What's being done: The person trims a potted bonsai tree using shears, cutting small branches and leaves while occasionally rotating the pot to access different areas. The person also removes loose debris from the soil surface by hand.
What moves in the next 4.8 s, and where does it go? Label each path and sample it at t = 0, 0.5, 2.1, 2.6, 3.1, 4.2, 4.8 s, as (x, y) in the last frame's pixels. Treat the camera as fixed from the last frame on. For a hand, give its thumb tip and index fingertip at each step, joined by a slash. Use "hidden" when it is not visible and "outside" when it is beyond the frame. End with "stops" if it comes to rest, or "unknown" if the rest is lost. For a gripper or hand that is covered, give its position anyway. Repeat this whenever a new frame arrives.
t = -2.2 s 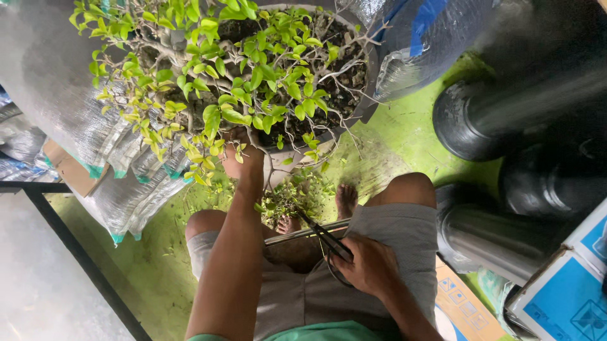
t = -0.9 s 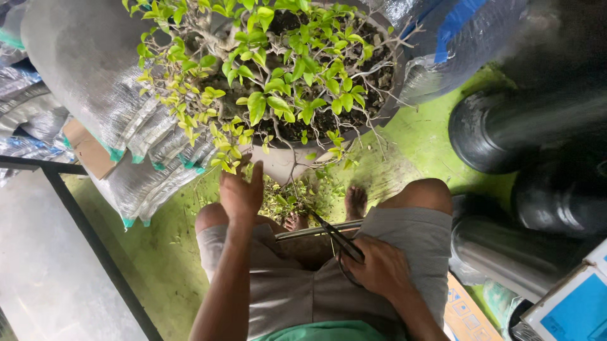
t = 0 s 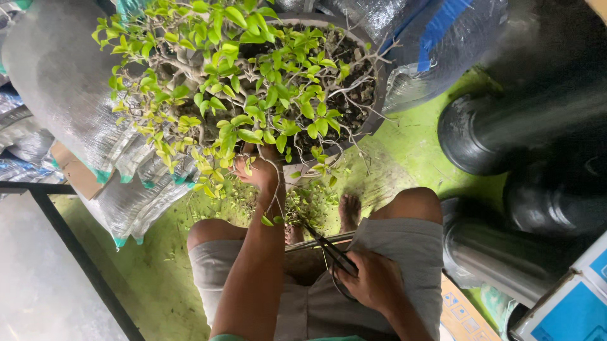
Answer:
left hand: (261, 149)/(238, 161) (259, 141)/(249, 155) (255, 164)/(263, 168) (285, 171)/(283, 175) (270, 149)/(256, 150) (281, 142)/(279, 134) (296, 142)/(283, 139)

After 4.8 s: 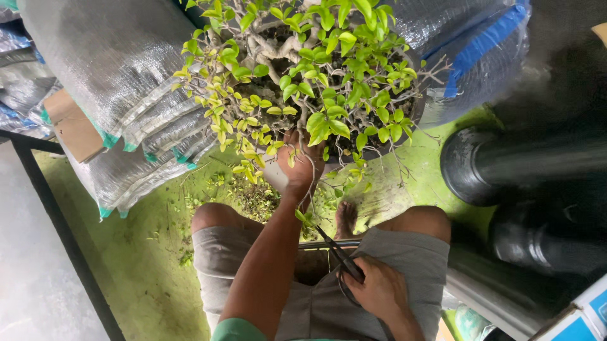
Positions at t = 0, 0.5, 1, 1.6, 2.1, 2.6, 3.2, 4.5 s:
left hand: (324, 142)/(309, 136) (310, 141)/(303, 143) (286, 138)/(294, 123) (291, 161)/(307, 139) (277, 145)/(296, 131) (315, 157)/(307, 141) (288, 189)/(278, 172) (313, 168)/(291, 167)

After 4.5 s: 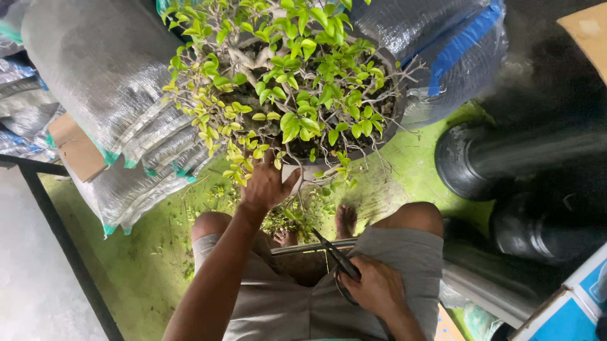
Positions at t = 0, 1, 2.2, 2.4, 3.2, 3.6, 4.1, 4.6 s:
left hand: (302, 171)/(282, 172) (291, 179)/(292, 159) (301, 176)/(300, 149) (302, 141)/(306, 140) (299, 146)/(299, 157) (289, 145)/(279, 155) (304, 152)/(304, 149) (298, 143)/(301, 161)

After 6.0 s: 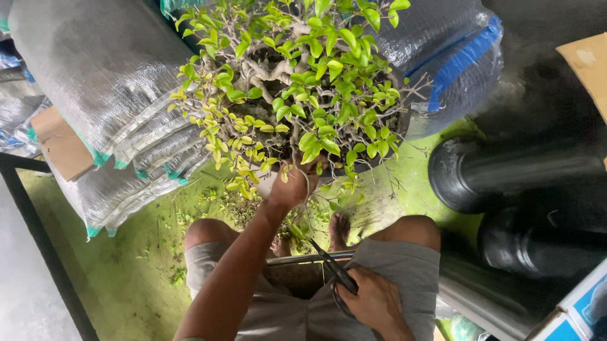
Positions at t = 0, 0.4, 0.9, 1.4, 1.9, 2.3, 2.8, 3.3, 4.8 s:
black metal bonsai shears: (336, 268) (336, 268) (337, 269) (336, 272) (316, 263) (206, 244) (187, 244) stops
left hand: (319, 166)/(326, 165) (309, 161)/(310, 168) (310, 184)/(316, 167) (249, 221)/(252, 218) (293, 246)/(293, 237) (222, 242)/(231, 227) (196, 237)/(210, 227) (194, 236)/(208, 224) (198, 234)/(213, 227)
right hand: (337, 286)/(350, 287) (337, 286)/(349, 286) (338, 287)/(350, 286) (338, 290)/(347, 283) (314, 280)/(322, 274) (359, 205)/(356, 197) (361, 192)/(363, 170) (354, 174)/(355, 167) (389, 158)/(384, 155)

